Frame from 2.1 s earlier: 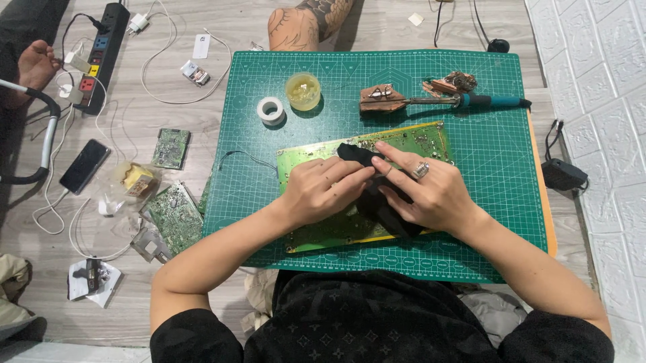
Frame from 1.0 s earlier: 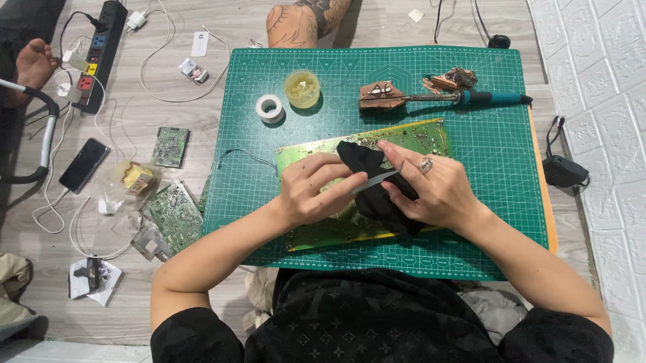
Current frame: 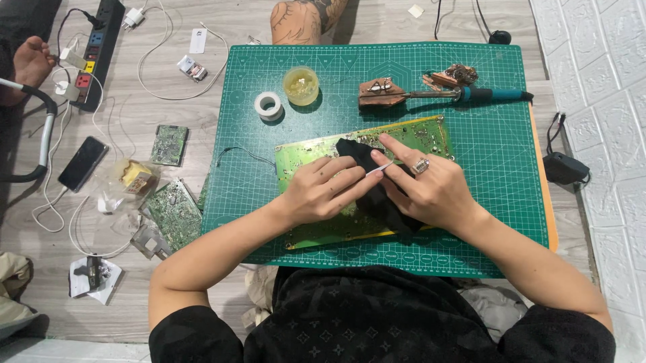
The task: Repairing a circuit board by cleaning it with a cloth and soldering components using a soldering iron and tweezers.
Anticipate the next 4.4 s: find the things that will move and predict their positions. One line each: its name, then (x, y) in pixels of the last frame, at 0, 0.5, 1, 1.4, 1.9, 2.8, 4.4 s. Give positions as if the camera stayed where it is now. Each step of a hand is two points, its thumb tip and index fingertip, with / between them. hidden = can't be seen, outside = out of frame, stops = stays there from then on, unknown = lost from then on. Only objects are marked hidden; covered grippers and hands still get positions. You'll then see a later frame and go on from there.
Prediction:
metal tweezers: (378, 170) (382, 174) (384, 174) (393, 157) (412, 138) (405, 137) (401, 138)
left hand: (365, 177)/(382, 173) (366, 191)/(392, 175) (370, 195)/(398, 178) (367, 217)/(393, 202) (403, 290)/(397, 292) (406, 338)/outside outside
right hand: (386, 173)/(373, 150) (383, 184)/(373, 157) (379, 193)/(375, 157) (387, 168)/(383, 138) (404, 154)/(410, 116) (400, 160)/(407, 118) (398, 162)/(402, 122)

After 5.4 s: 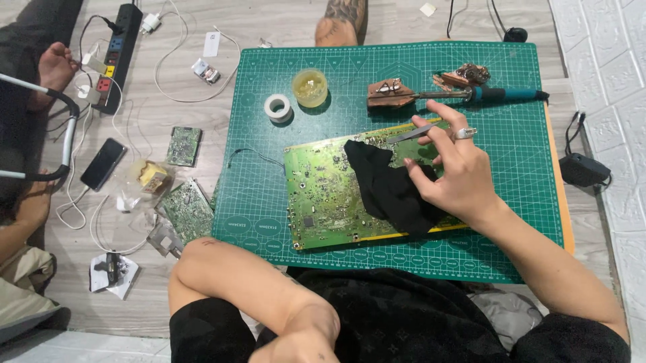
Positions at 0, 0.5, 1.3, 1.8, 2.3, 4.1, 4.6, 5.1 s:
metal tweezers: (412, 134) (412, 130) (410, 131) (412, 129) (407, 130) (414, 143) (418, 145) (419, 145)

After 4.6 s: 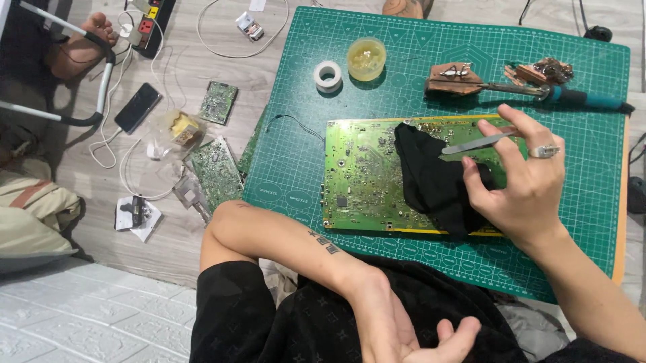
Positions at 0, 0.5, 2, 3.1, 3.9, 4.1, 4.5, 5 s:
metal tweezers: (477, 143) (479, 143) (479, 132) (482, 133) (484, 129) (489, 128) (484, 126) (485, 121)
right hand: (468, 157)/(481, 124) (471, 158)/(484, 125) (473, 151)/(486, 116) (477, 154)/(486, 120) (477, 150)/(490, 114) (479, 149)/(492, 113) (475, 149)/(488, 113) (476, 145)/(489, 110)

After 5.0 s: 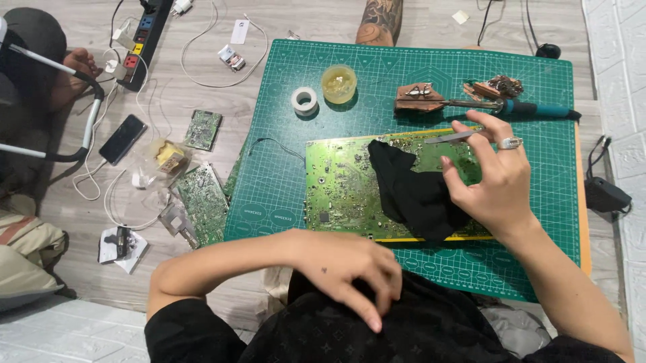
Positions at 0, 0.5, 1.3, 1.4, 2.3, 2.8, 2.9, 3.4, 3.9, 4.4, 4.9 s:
metal tweezers: (451, 137) (421, 154) (407, 167) (407, 167) (414, 163) (403, 174) (409, 172) (414, 167) (385, 152) (392, 135) (382, 144)
left hand: (372, 325)/(374, 314) (376, 147)/(379, 157) (397, 175)/(394, 169) (399, 176)/(394, 164) (394, 173)/(388, 168) (401, 173)/(403, 163) (400, 172)/(402, 171) (401, 165)/(401, 170) (389, 149)/(392, 149) (375, 140)/(390, 127) (372, 145)/(374, 142)
right hand: (446, 158)/(454, 127) (433, 166)/(434, 147) (424, 167)/(422, 158) (421, 171)/(418, 157) (417, 174)/(427, 158) (413, 177)/(416, 159) (411, 180)/(414, 164) (424, 168)/(429, 167) (451, 149)/(465, 169) (500, 123)/(499, 116) (522, 120)/(534, 97)

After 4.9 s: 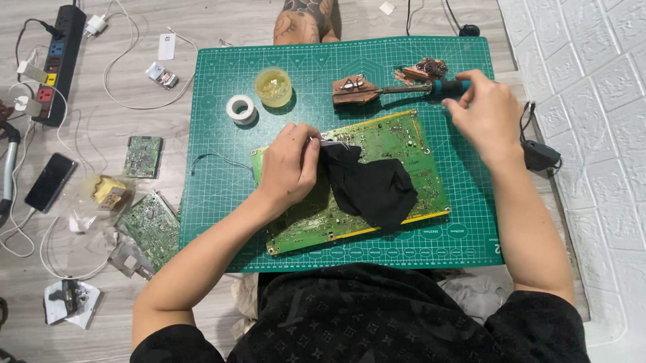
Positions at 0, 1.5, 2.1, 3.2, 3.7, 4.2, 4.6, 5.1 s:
black cloth: (370, 187) (363, 183) (326, 140) (326, 148) (332, 139) (324, 140) stops
metal tweezers: (325, 141) (341, 188) (311, 132) hidden (323, 178) (324, 188) (329, 188) (322, 184)
teal-handled soldering iron: (430, 89) (465, 72) (488, 69) (484, 70) (482, 71) (480, 71) (480, 71) (481, 65)
left hand: (315, 143)/(317, 140) (331, 185)/(331, 177) (312, 140)/(304, 128) (288, 144)/(314, 124) (319, 153)/(337, 141) (324, 164)/(337, 144) (330, 163)/(340, 146) (315, 169)/(338, 147)
right hand: (451, 102)/(458, 80) (485, 77)/(489, 48) (510, 55)/(520, 47) (505, 57)/(515, 46) (502, 56)/(514, 46) (498, 58)/(511, 46) (499, 56)/(510, 46) (501, 56)/(528, 63)

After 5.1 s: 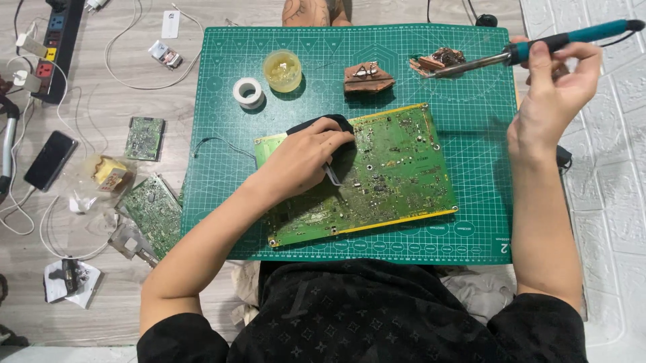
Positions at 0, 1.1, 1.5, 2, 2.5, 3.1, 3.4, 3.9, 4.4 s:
black cloth: (331, 126) (342, 126) (338, 133) (330, 134) (234, 148) (230, 129) stops
metal tweezers: (331, 174) (346, 180) (310, 154) (333, 176) (292, 117) (311, 123) (307, 113) stops
teal-handled soldering iron: (511, 54) (501, 60) (499, 59) (501, 57) (495, 69) (442, 112) (441, 109) (443, 113) (432, 116)
left hand: (324, 158)/(350, 136) (347, 153)/(358, 133) (308, 135)/(326, 121) (331, 155)/(334, 150) (273, 112)/(260, 100) (303, 128)/(300, 116) (301, 125)/(296, 115) (303, 127)/(297, 124) (302, 127)/(299, 126)
right hand: (532, 46)/(562, 54) (531, 51)/(537, 47) (532, 50)/(539, 46) (533, 50)/(539, 48) (528, 56)/(528, 54) (459, 87)/(469, 99) (462, 86)/(468, 95) (466, 82)/(471, 98) (452, 90)/(454, 103)

